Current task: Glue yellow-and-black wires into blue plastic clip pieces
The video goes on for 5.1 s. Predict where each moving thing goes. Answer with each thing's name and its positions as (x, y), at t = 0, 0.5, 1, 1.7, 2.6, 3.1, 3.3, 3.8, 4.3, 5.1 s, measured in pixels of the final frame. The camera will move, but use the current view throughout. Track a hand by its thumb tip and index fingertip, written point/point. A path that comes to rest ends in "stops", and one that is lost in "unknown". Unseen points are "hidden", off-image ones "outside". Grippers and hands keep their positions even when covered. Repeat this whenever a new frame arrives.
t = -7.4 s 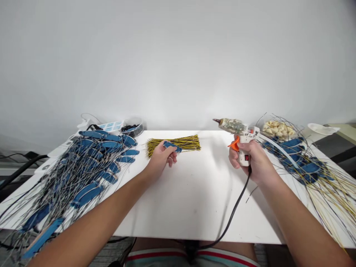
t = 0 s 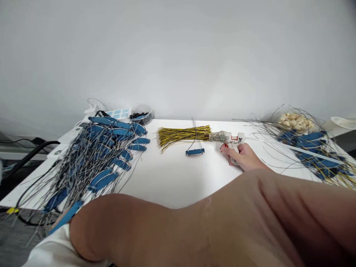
white hot glue gun: (229, 139) (229, 141) (228, 139) (225, 144) (221, 145) stops
right hand: (222, 148)/(227, 159) (220, 149)/(233, 165) (222, 147)/(230, 160) (220, 151)/(221, 157) (218, 153)/(219, 157) (217, 152)/(219, 157) (217, 153)/(220, 158) (217, 153)/(219, 158) (217, 153)/(220, 158) (217, 153)/(222, 160)

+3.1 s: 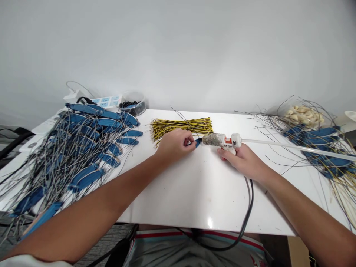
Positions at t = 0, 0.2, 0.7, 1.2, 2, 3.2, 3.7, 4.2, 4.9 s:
white hot glue gun: (222, 141) (222, 141) (222, 141) (222, 141) (222, 141) (222, 141) (233, 136) (224, 141) (231, 138)
right hand: (218, 149)/(219, 154) (218, 149)/(220, 155) (218, 149)/(220, 155) (218, 149)/(220, 155) (218, 149)/(223, 157) (218, 150)/(222, 156) (225, 146)/(225, 152) (219, 150)/(224, 156) (223, 147)/(224, 152)

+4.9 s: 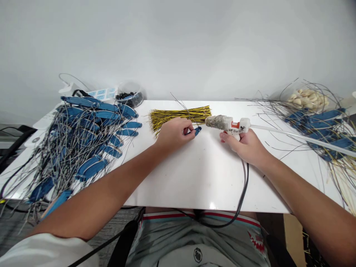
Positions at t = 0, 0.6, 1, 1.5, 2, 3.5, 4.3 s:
white hot glue gun: (229, 125) (242, 114) (239, 116) stops
single yellow-and-black wire: hidden hidden hidden hidden hidden (235, 170) (240, 177)
left hand: (192, 131)/(191, 134) (194, 131)/(192, 129) (167, 116)/(166, 115) (156, 118)/(150, 117) (151, 107)/(151, 107) (215, 141)/(215, 140) (211, 142)/(210, 143)
right hand: (221, 134)/(222, 139) (235, 118)/(233, 124) (246, 112)/(244, 127) (250, 116)/(251, 130) (251, 115)/(255, 130) (219, 142)/(221, 156) (214, 142)/(216, 153)

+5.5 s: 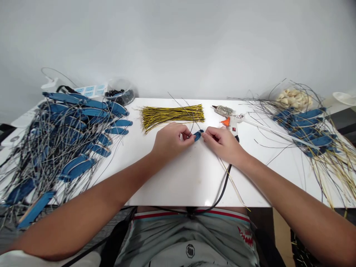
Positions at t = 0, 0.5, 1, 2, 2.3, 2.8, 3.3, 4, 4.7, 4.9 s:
left hand: (192, 137)/(187, 140) (192, 137)/(188, 140) (192, 136)/(187, 141) (192, 138)/(190, 140) (194, 139)/(194, 137) (195, 139)/(198, 133) stops

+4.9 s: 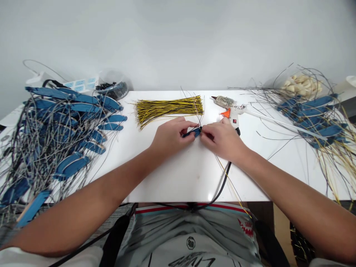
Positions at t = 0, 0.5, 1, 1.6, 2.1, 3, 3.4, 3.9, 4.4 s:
blue plastic clip with thin wires: (194, 131) (194, 132) (193, 130) (183, 124) stops
white hot glue gun: (230, 106) (230, 106) (230, 106) (229, 106) (226, 102) (212, 118) stops
single yellow-and-black wire: (225, 170) (224, 170) (222, 170) (206, 161) (202, 160) stops
left hand: (192, 134)/(197, 128) (193, 133)/(198, 128) (191, 133)/(195, 125) (183, 125)/(183, 121) (184, 125)/(186, 120) (182, 126)/(184, 122) stops
right hand: (204, 134)/(211, 140) (204, 135)/(212, 142) (201, 135)/(213, 142) (222, 117)/(237, 125) (222, 119)/(224, 118) (206, 129)/(215, 137) (206, 128)/(213, 136) (205, 128)/(209, 134) (205, 129)/(208, 133)

